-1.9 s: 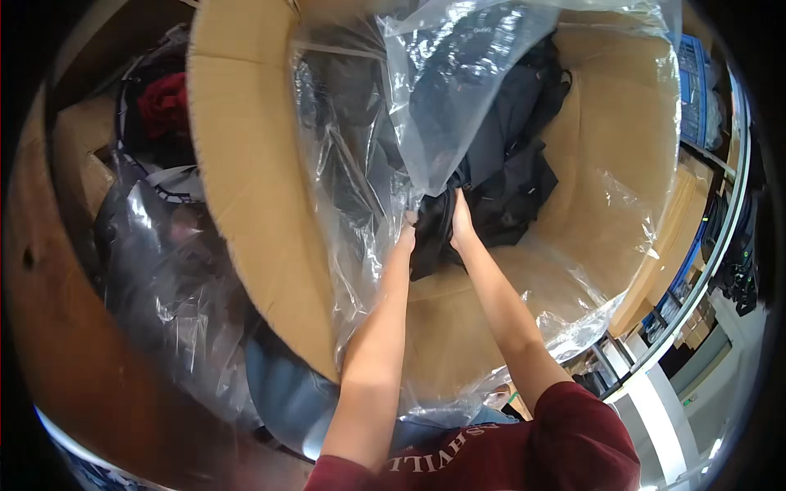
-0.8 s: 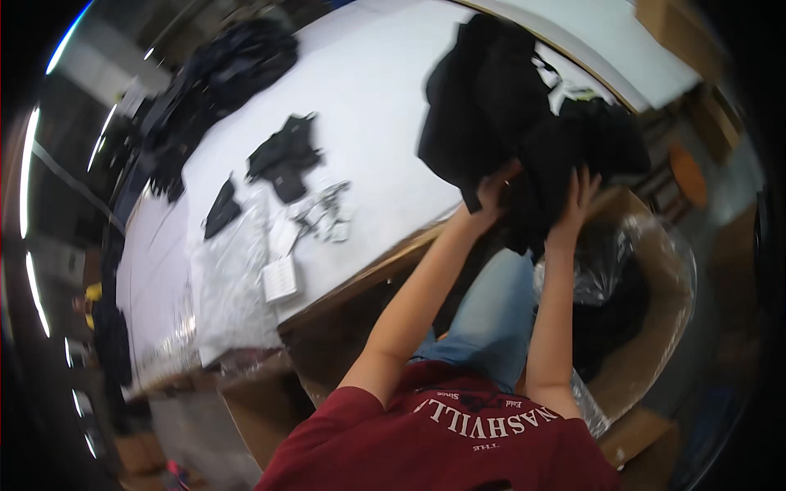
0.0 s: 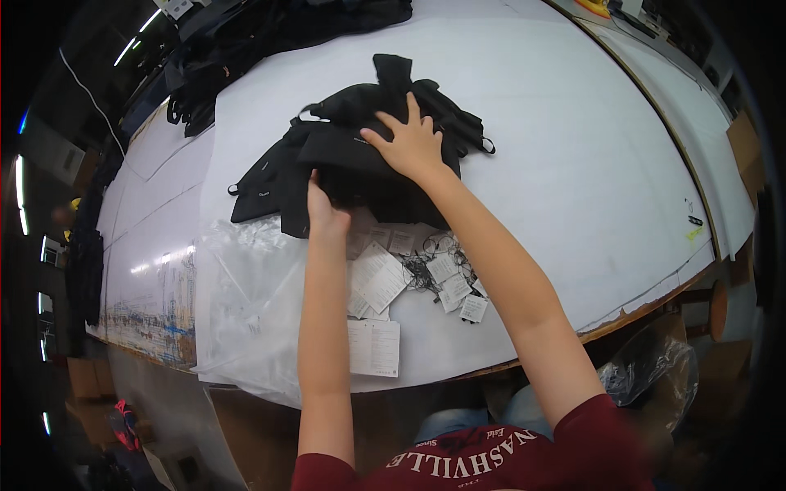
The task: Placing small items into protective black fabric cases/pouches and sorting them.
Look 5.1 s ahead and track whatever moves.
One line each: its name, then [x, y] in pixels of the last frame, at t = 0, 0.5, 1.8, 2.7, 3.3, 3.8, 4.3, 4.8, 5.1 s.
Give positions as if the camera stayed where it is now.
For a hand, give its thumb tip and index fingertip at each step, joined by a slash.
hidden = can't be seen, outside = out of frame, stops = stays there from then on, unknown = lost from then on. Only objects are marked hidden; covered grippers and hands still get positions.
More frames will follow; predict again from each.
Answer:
bunch of black fabric pouches: [375, 150] [360, 194] stops
bunch of black fabric pouches: hidden hidden [576, 391] [638, 411] [701, 179] [358, 102] [341, 120] [379, 122] [379, 122]
left hand: [310, 167]/[330, 160] [621, 309]/[627, 291] [593, 378]/[582, 373] [653, 428]/[653, 411] [725, 230]/[697, 188] [339, 122]/[356, 112] [279, 210]/[310, 191] [525, 372]/[531, 377] [508, 408]/[502, 409]
right hand: [365, 138]/[382, 117] [664, 341]/[668, 333] [591, 397]/[578, 394] [633, 439]/[630, 430] [714, 255]/[711, 228] [356, 112]/[376, 89] [323, 119]/[341, 78] [509, 176]/[508, 151] [541, 236]/[540, 212]

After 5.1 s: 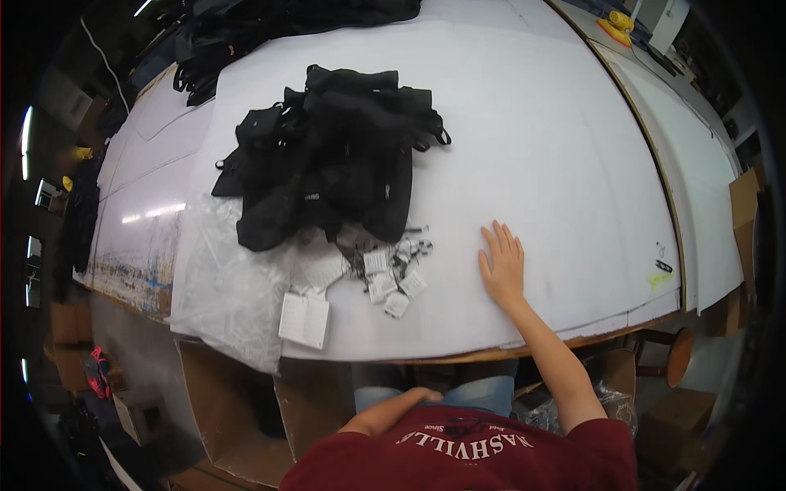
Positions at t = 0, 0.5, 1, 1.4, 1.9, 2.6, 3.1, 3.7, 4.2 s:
black and white hang tag: hidden hidden [301, 322] [311, 309] [309, 305] [311, 299] [387, 328] [386, 336] [400, 352]
thin black tag string: hidden hidden hidden [403, 259] [436, 263] [475, 276] [418, 334] [401, 333] [401, 346]
left hand: [442, 405]/[438, 405] [424, 361]/[423, 365] [416, 378]/[410, 381] [313, 329]/[289, 314] [307, 323]/[278, 309] [331, 315]/[306, 298] [392, 340]/[386, 328] [386, 348]/[385, 332] [395, 338]/[396, 339]
right hand: [484, 253]/[487, 230] [490, 267]/[490, 242] [486, 253]/[486, 239] [399, 279]/[406, 276] [447, 266]/[450, 263] [450, 299]/[455, 297] [408, 333]/[414, 329] [407, 335]/[411, 329] [403, 345]/[406, 344]

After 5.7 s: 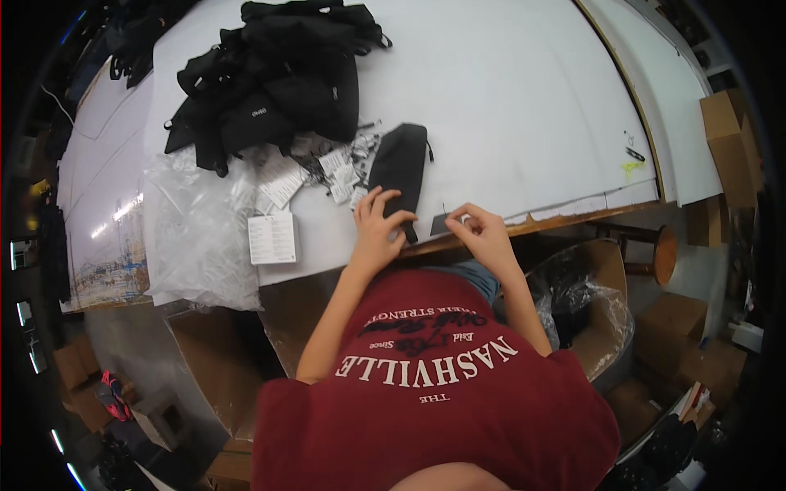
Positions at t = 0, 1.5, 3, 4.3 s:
black zippered pouch: [398, 174] [399, 200] [387, 218] [387, 218]
black and white hang tag: [443, 225] [401, 263] [423, 250] [423, 253]
thin black tag string: [446, 211] [399, 240] [427, 258] [426, 271]
left hand: [399, 232]/[412, 222] [395, 238]/[396, 234] [419, 265]/[421, 266] [422, 278]/[420, 272]
right hand: [451, 224]/[453, 225] [401, 241]/[404, 238] [431, 257]/[435, 242] [430, 276]/[426, 260]

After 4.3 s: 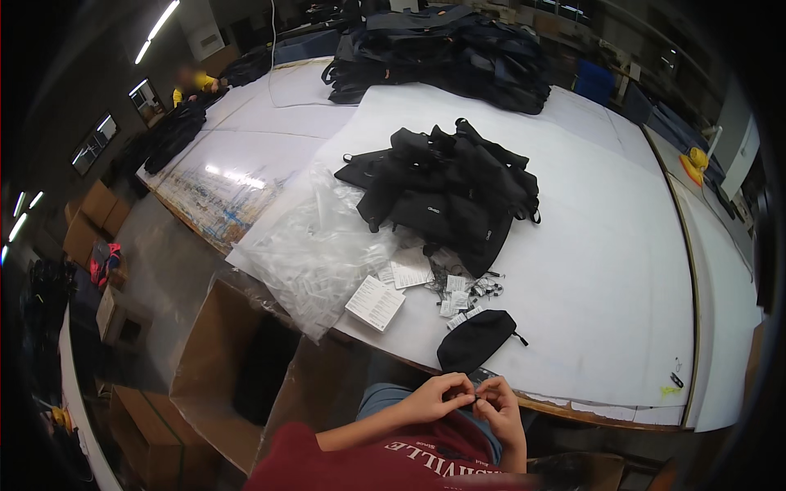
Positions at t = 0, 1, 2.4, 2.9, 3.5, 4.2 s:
black zippered pouch: [475, 341] [496, 357] [506, 336] [495, 378] [472, 399] [493, 369]
black and white hang tag: [484, 382] [539, 375] [616, 361] [595, 357] hidden hidden
thin black tag string: [476, 396] [524, 398] [580, 347] [555, 388] hidden hidden
left hand: [470, 400]/[470, 396] [492, 348]/[505, 346] [487, 328]/[491, 318] [479, 377]/[483, 370] [456, 411]/[466, 404] [462, 285]/[456, 279]
right hand: [477, 401]/[482, 388] [554, 411]/[561, 402] [617, 405]/[610, 372] [596, 362]/[579, 363] [477, 417]/[486, 415] [510, 404]/[517, 403]

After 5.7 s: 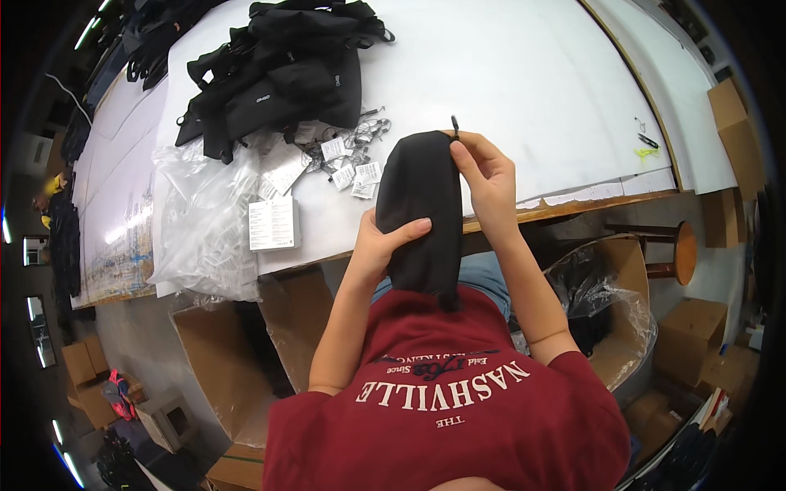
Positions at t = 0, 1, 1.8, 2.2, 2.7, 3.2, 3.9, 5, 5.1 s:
black zippered pouch: [421, 211] [372, 181] [411, 186] [417, 185] [478, 84] stops
handful of white sachets: hidden hidden hidden hidden hidden hidden [230, 212] [145, 196] [145, 178]
left hand: [428, 223]/[423, 208] [351, 168]/[365, 161] [368, 200]/[363, 188] [366, 187]/[359, 174] outside/[444, 468] [182, 215]/[177, 214] [244, 227]/[231, 189] [141, 194]/[137, 203] [144, 174]/[138, 180]
right hand: [455, 145]/[442, 142] [421, 239]/[424, 232] [450, 194]/[449, 178] [459, 171]/[461, 165] [466, 130]/[480, 101] [476, 138]/[482, 109] stops

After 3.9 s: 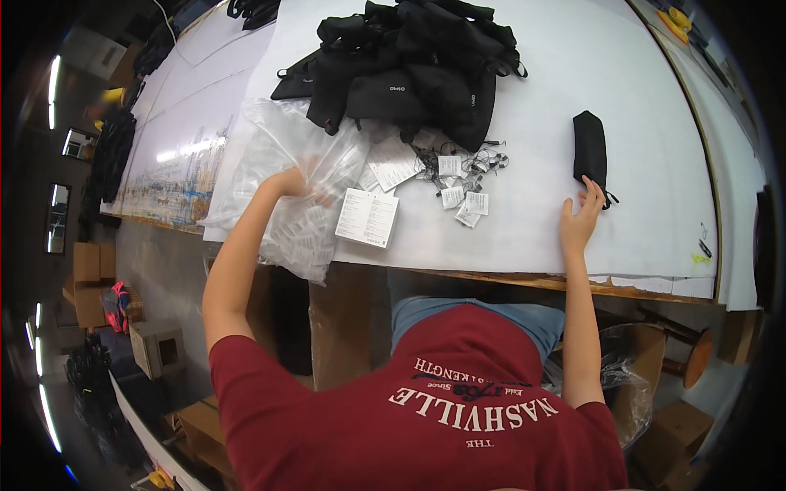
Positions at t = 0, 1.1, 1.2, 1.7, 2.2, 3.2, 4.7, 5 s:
handful of white sachets: [313, 187] [232, 142] [241, 124] [516, 172] stops
bunch of black tag strings: [484, 162] [484, 162] [484, 162] [460, 164] [437, 167] [508, 141] [558, 233] [558, 233]
black and white hang tag: [366, 217] [366, 217] [366, 217] [366, 217] [366, 217] [366, 217] [357, 205] [422, 225]
thin black tag string: hidden hidden hidden hidden hidden hidden [559, 169] [548, 216]
left hand: [323, 205]/[318, 163] [226, 138]/[219, 145] [239, 119]/[229, 123] [518, 170]/[509, 150] [430, 178]/[432, 140] [483, 112]/[482, 101] [347, 191]/[334, 191] [453, 235]/[433, 202]
right hand: [573, 200]/[584, 177] [575, 200]/[585, 180] [573, 200]/[584, 179] [571, 200]/[581, 180] [572, 200]/[580, 180] [574, 203]/[580, 185] [559, 178]/[561, 177] [550, 219]/[552, 222]

